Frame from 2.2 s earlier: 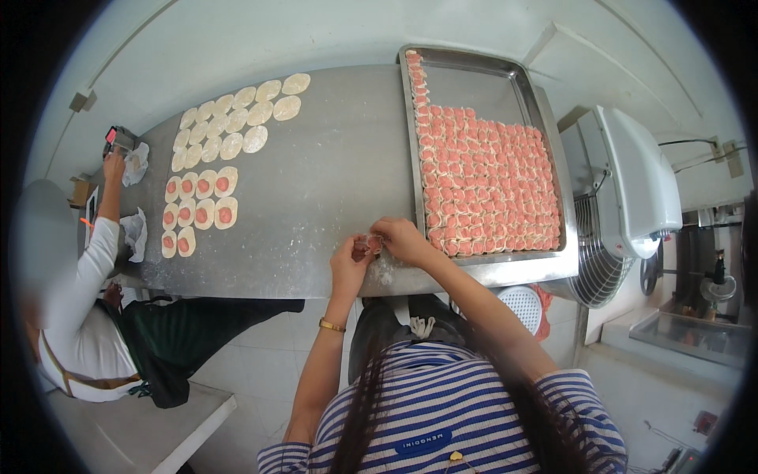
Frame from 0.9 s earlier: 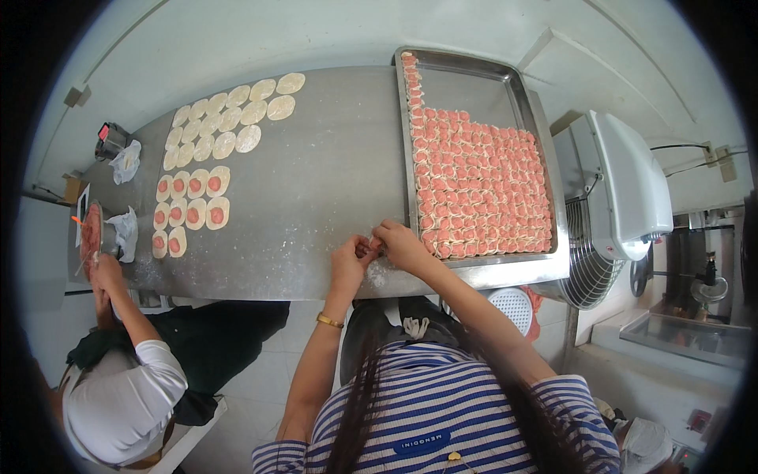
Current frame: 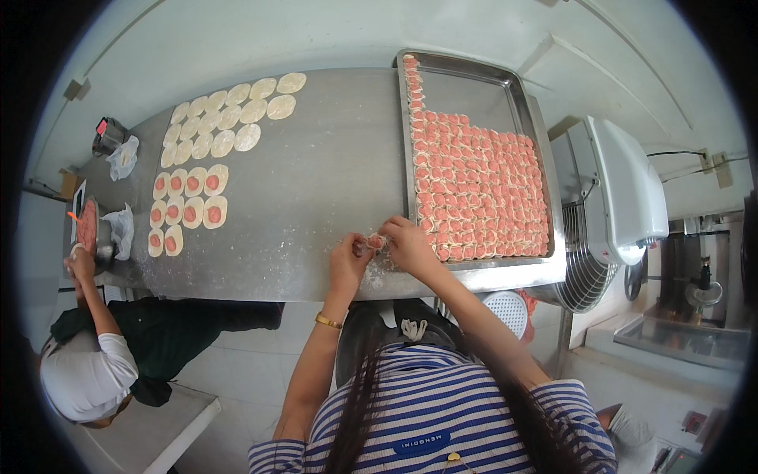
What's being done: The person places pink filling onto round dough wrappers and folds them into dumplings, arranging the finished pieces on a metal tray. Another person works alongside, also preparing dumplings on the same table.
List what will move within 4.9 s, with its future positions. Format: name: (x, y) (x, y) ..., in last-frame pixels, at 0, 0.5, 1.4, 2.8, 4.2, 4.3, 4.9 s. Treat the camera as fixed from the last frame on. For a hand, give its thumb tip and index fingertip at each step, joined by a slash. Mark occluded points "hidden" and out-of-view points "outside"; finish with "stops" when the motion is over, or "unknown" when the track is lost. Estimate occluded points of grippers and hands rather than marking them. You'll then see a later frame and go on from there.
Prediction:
pink-filled dumpling wrapper: (374, 242) (370, 242) (482, 125) (463, 127) (479, 129) (479, 129) (472, 124)
pink-filled dumpling wrapper: (214, 213) (214, 213) (215, 213) (247, 245) stops
left hand: (370, 249)/(362, 239) (371, 249)/(366, 235) (211, 226)/(209, 236) (235, 263)/(233, 265) (243, 260)/(242, 262) stops
right hand: (388, 242)/(380, 234) (383, 239)/(375, 232) (480, 137)/(478, 122) (467, 127)/(459, 121) (483, 129)/(470, 117) (481, 130)/(467, 118) (477, 131)/(466, 121)

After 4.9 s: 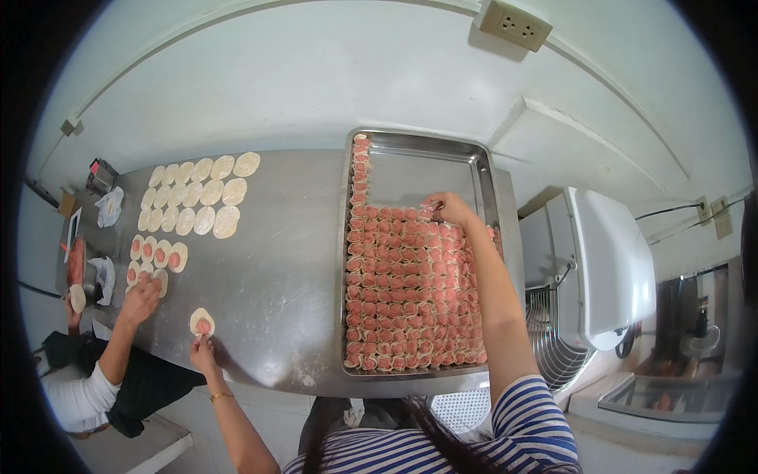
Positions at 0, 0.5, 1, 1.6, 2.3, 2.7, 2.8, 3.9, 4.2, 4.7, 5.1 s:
pink-filled dumpling wrapper: (429, 210) (425, 210) (426, 211) (425, 208) (426, 210) (424, 211) (424, 212) (418, 210) (422, 211) (416, 211) (415, 219)
right hand: (435, 217)/(423, 206) (433, 209)/(417, 205) (434, 214)/(417, 204) (439, 211)/(432, 200) (434, 214)/(419, 206) (432, 216)/(417, 204) (431, 217)/(417, 206) (424, 208)/(417, 201) (429, 210)/(421, 204) (424, 211)/(410, 205) (425, 204)/(416, 188)

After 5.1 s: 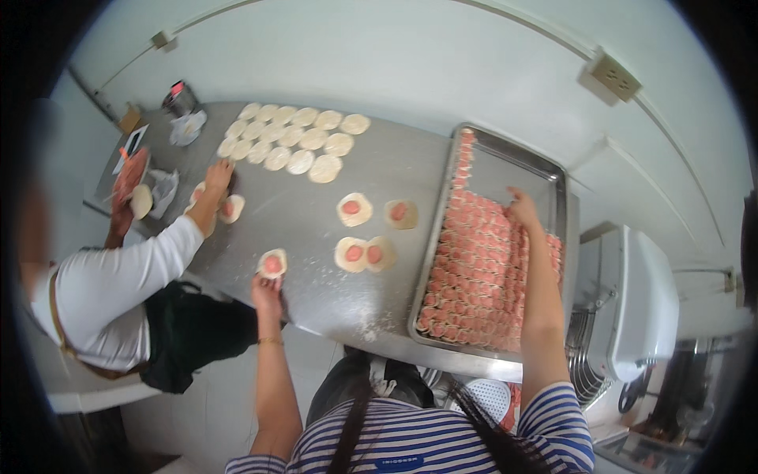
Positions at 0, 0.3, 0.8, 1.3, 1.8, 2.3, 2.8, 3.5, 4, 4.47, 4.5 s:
pink-filled dumpling wrapper: (272, 264) (330, 276) (362, 311) (364, 311) (358, 301) (370, 309) (362, 314) (366, 321) stops
left hand: (259, 273)/(265, 266) (308, 278)/(318, 271) (344, 308)/(351, 302) (356, 313)/(359, 302) (349, 302)/(350, 300) (359, 311)/(358, 306) (363, 320)/(361, 306) (367, 327)/(360, 315) (367, 330)/(364, 317) stops
right hand: (507, 205)/(502, 189) (396, 258)/(391, 250) (381, 309)/(380, 302) (378, 319)/(376, 306) (369, 314)/(372, 298) (380, 315)/(380, 301) (379, 314)/(374, 305) (375, 320)/(370, 315) (379, 321)/(375, 314) stops

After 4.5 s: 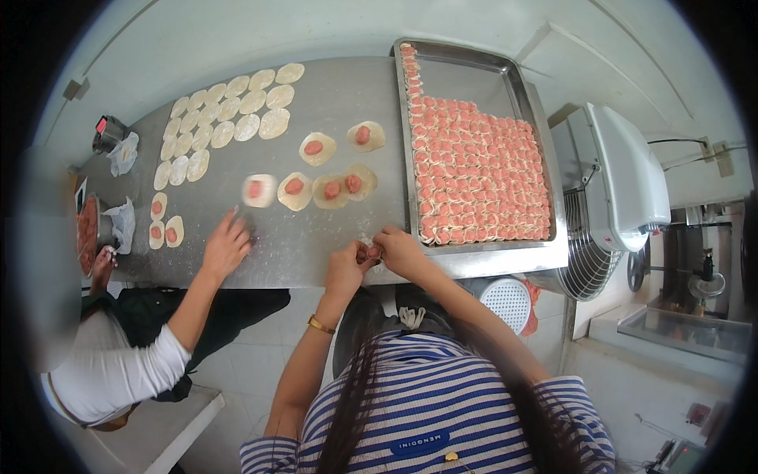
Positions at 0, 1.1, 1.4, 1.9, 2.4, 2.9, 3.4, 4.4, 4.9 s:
pink-filled dumpling wrapper: (371, 252) (368, 239) (381, 225) (481, 104) (470, 113) (469, 113) (492, 120) stops
pink-filled dumpling wrapper: (174, 232) (174, 232) (174, 232) (174, 232) (174, 232) (313, 246) (326, 237) (348, 238) (358, 245)
left hand: (371, 260)/(365, 249) (366, 248)/(360, 237) (337, 259)/(333, 252) (309, 268)/(304, 265) (308, 264)/(302, 261) (311, 260)/(306, 260) (313, 246)/(313, 235) (345, 250)/(341, 247) (349, 255)/(345, 250)
right hand: (384, 249)/(377, 241) (381, 238)/(372, 228) (385, 229)/(379, 217) (482, 108)/(479, 99) (478, 118)/(466, 110) (474, 115)/(464, 110) (392, 182)/(386, 173) (363, 237)/(358, 229) (371, 242)/(364, 230)

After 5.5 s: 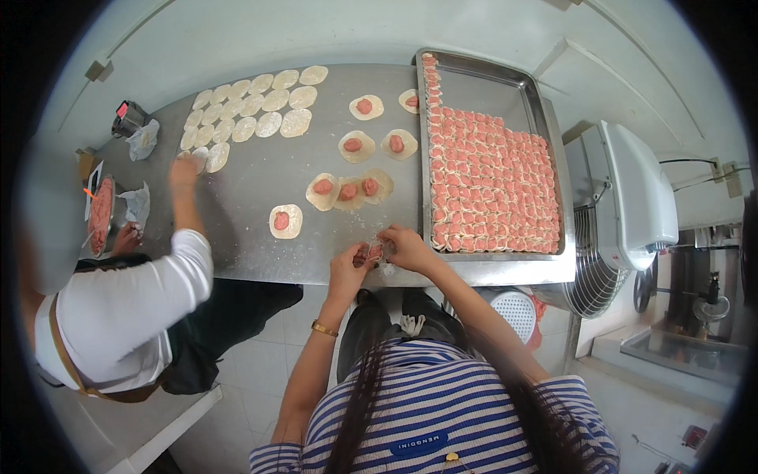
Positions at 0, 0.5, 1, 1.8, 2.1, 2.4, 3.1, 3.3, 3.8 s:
pink-filled dumpling wrapper: (374, 252) (374, 253) (376, 251) (373, 247) (458, 164) (515, 116) (499, 126) (501, 126) (507, 125)
pink-filled dumpling wrapper: (284, 222) (284, 222) (284, 222) (284, 222) (284, 222) (285, 220) (293, 228) (299, 230) (297, 236)
left hand: (373, 259)/(366, 247) (377, 260)/(366, 255) (375, 259)/(369, 252) (327, 259)/(321, 250) (267, 247)/(256, 249) (265, 242)/(260, 248) (274, 256)/(274, 261) (277, 260)/(275, 261) (272, 262)/(274, 256)
right hand: (386, 248)/(379, 240) (382, 252)/(374, 244) (383, 251)/(376, 242) (381, 258)/(370, 248) (454, 173)/(453, 158) (511, 123)/(511, 114) (503, 133)/(492, 122) (504, 132)/(492, 121) (510, 121)/(504, 107)

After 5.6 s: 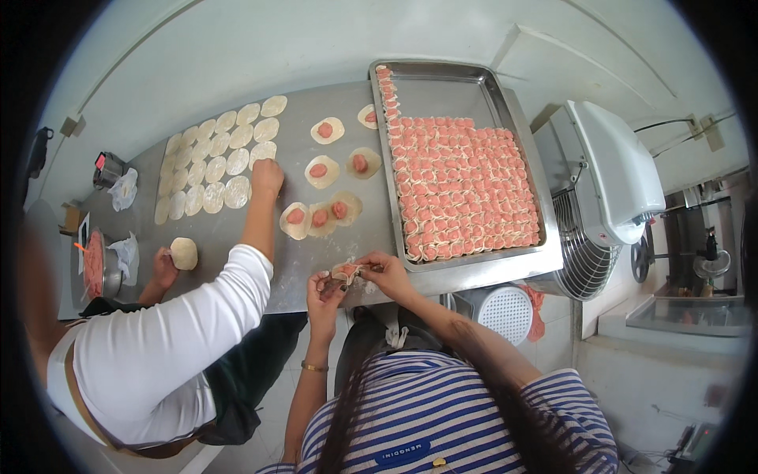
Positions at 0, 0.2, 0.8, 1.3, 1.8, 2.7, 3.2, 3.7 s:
pink-filled dumpling wrapper: (345, 273) (349, 271) (357, 274) (357, 273) (355, 273) (406, 212) (476, 116) (475, 121)
left hand: (340, 285)/(334, 278) (341, 284)/(337, 277) (361, 282)/(352, 270) (364, 281)/(353, 277) (362, 281)/(356, 275) (284, 239)/(274, 236) (273, 244)/(270, 249) (275, 247)/(270, 250)
right hand: (360, 276)/(356, 262) (360, 277)/(354, 260) (373, 274)/(365, 266) (372, 272)/(362, 264) (372, 276)/(360, 268) (406, 224)/(400, 207) (477, 121)/(474, 113) (475, 125)/(467, 120)

